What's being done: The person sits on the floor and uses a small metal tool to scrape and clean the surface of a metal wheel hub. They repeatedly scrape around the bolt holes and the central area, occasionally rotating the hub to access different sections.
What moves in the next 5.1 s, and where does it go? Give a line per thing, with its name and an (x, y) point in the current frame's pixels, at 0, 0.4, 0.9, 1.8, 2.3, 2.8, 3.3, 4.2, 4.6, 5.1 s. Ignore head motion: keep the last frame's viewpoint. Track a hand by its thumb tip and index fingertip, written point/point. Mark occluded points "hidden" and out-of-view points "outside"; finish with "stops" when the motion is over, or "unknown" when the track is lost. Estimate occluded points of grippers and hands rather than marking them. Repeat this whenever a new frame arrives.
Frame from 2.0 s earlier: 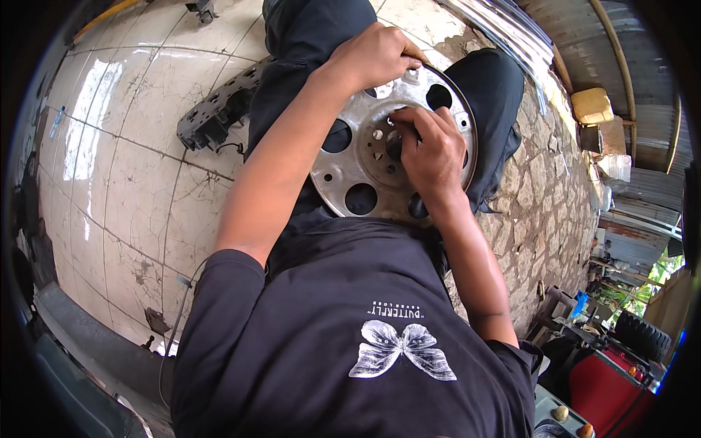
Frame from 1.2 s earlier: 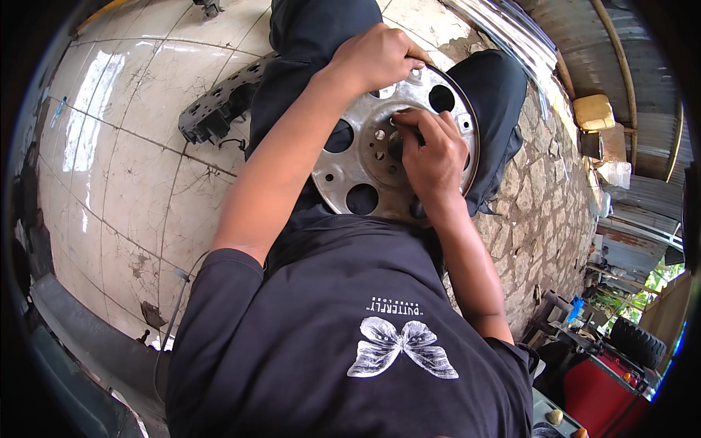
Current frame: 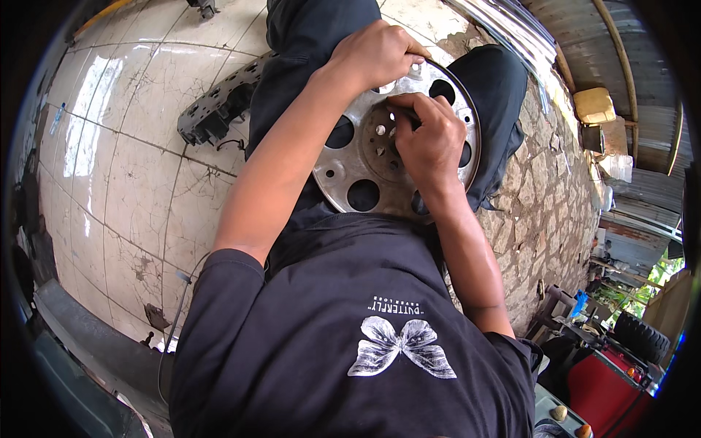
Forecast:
round perforated metal plate: (398, 140) (394, 139) (401, 138) (395, 139) (394, 138) (397, 138) (397, 138) (400, 140) (403, 136) (413, 116)
small dark scraping tool: (392, 107) (366, 125) (435, 115) (377, 117) (384, 108) (386, 107) (385, 109) (454, 134) (459, 140) (459, 146)
left hand: (416, 57)/(421, 51) (415, 58)/(422, 51) (415, 40)/(418, 31) (402, 59)/(409, 49) (399, 55)/(407, 47) (398, 57)/(407, 48) (399, 57)/(409, 49) (326, 80)/(308, 68) (310, 98)/(308, 77) (339, 23)/(408, 49)
right hand: (399, 115)/(392, 102) (376, 129)/(366, 120) (426, 120)/(439, 111) (392, 122)/(378, 110) (392, 114)/(386, 104) (400, 115)/(388, 105) (395, 114)/(383, 105) (444, 139)/(455, 132) (451, 144)/(460, 138) (450, 152)/(461, 142)

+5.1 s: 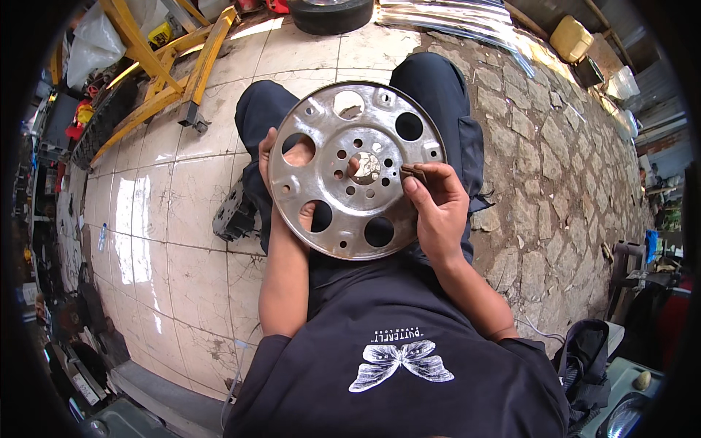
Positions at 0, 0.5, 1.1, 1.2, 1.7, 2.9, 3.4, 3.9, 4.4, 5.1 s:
round perforated metal plate: (364, 168) (377, 191) (380, 201) (378, 201) (375, 196) (388, 194) stops
small dark scraping tool: (412, 173) (395, 164) (362, 191) (363, 194) (352, 175) (382, 191) (363, 183) (367, 168) (375, 176) (370, 177)
left hand: (269, 130)/(335, 114) (307, 117)/(366, 114) (316, 129)/(353, 114) (315, 128)/(353, 113) (341, 116)/(354, 115) (352, 126)/(361, 113) stops
right hand: (405, 183)/(414, 168) (394, 172)/(392, 157) (369, 186)/(358, 183) (370, 190)/(359, 187) (357, 178)/(350, 170) (389, 194)/(383, 185) (371, 183)/(367, 176) (371, 168)/(370, 162) (380, 173)/(376, 168) (375, 176)/(371, 172)

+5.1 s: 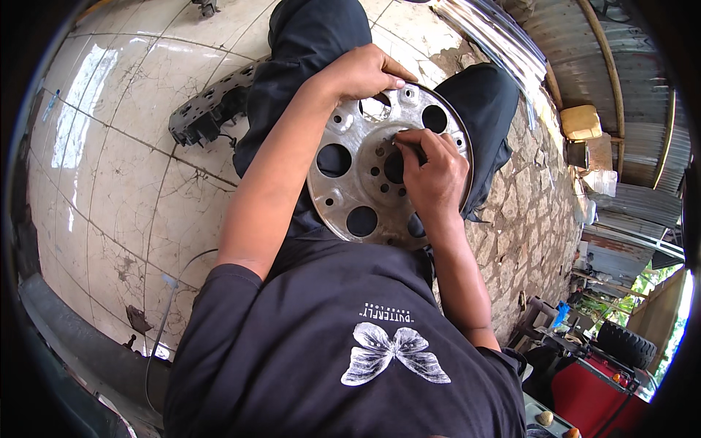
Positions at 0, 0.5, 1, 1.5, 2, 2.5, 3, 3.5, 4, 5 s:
small dark scraping tool: (398, 142) (396, 136) (384, 130) (382, 153) (377, 133) (379, 157) (377, 142) (379, 142) (456, 167) (406, 166)
left hand: (400, 87)/(412, 79) (400, 86)/(412, 78) (398, 83)/(410, 75) (399, 89)/(410, 82) (400, 85)/(411, 78) (401, 88)/(411, 81) (402, 85)/(411, 78) (401, 87)/(412, 80) (396, 78)/(403, 75) (368, 65)/(400, 64)
right hand: (403, 144)/(403, 138) (399, 139)/(401, 134) (391, 134)/(389, 126) (389, 157)/(388, 150) (386, 140)/(383, 132) (387, 159)/(385, 150) (386, 147)/(382, 139) (388, 149)/(384, 139) (449, 175)/(459, 169) (405, 177)/(414, 168)

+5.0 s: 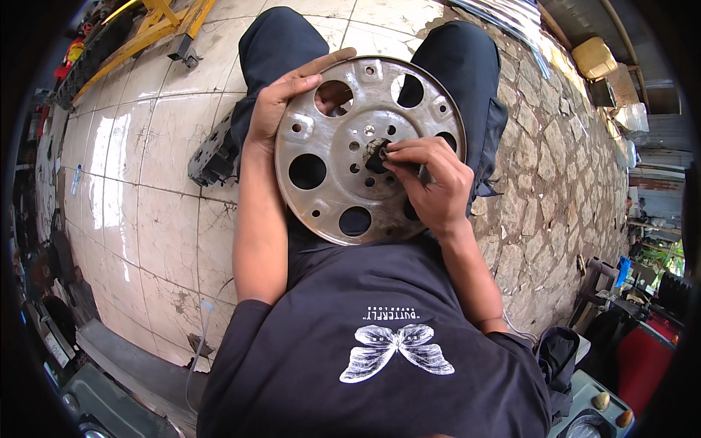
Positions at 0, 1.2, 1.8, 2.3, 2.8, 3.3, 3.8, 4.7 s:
small dark scraping tool: (386, 154) (364, 162) (363, 162) (345, 155) (358, 158) (354, 152) (433, 152) (370, 162)
left hand: (312, 72)/(351, 57) (335, 64)/(364, 61) (334, 64)/(364, 63) (336, 62)/(363, 63) (335, 62)/(361, 64) (336, 65)/(359, 66) (321, 62)/(354, 64) (319, 63)/(355, 63)
right hand: (390, 165)/(392, 154) (379, 163)/(367, 158) (381, 164)/(368, 158) (364, 161)/(352, 153) (371, 161)/(359, 153) (364, 155)/(351, 147) (427, 162)/(437, 154) (380, 169)/(377, 159)

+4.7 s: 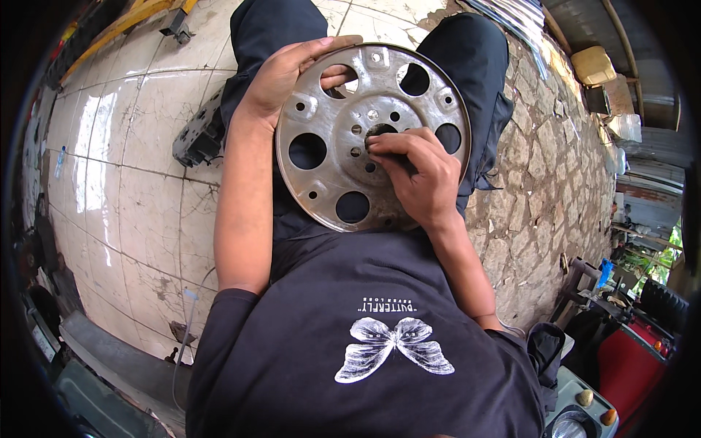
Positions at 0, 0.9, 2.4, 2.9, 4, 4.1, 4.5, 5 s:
round perforated metal plate: (381, 141) (383, 141) (381, 137) (381, 140) (378, 114) (369, 106) (383, 109) (398, 131)
small dark scraping tool: (371, 149) (368, 158) (365, 125) (466, 136) (470, 137) (458, 138) (500, 139) (497, 159)
left hand: (324, 41)/(361, 45) (337, 43)/(362, 48) (339, 43)/(368, 44) (331, 44)/(358, 42) (269, 49)/(274, 62) (240, 50)/(250, 66) (242, 75)/(269, 74) (287, 81)/(299, 97)
right hand: (380, 156)/(379, 146) (376, 159)/(371, 153) (379, 128)/(372, 120) (464, 146)/(472, 137) (467, 151)/(482, 143) (453, 153)/(468, 145) (501, 152)/(507, 142) (499, 171)/(500, 162)

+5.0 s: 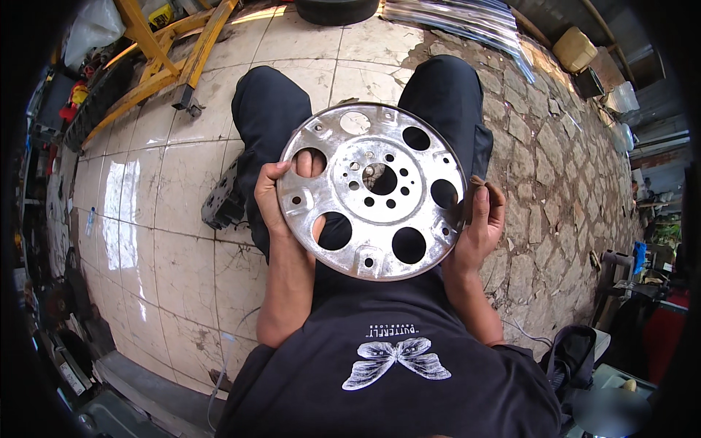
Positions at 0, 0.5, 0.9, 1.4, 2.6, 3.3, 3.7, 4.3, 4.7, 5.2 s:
round perforated metal plate: (379, 181) (353, 183) (364, 182) (388, 179) (390, 186) (394, 181) stops
small dark scraping tool: (478, 182) (412, 199) (407, 177) (382, 140) (372, 123) (374, 109) (375, 109) (381, 130) (380, 127) (377, 117)
left hand: (282, 156)/(294, 167) (255, 154)/(278, 117) (261, 134)/(292, 112) (336, 95)/(351, 98) (345, 104)/(356, 106) (347, 100)/(358, 102) (349, 103)/(358, 103) stops
right hand: (481, 192)/(482, 183) (416, 203)/(419, 196) (408, 181)/(414, 168) (384, 144)/(386, 133) (378, 126)/(378, 120) (378, 116)/(381, 111) (380, 111)/(382, 106) (385, 131)/(387, 124) (382, 130)/(385, 124) (381, 123)/(384, 119)

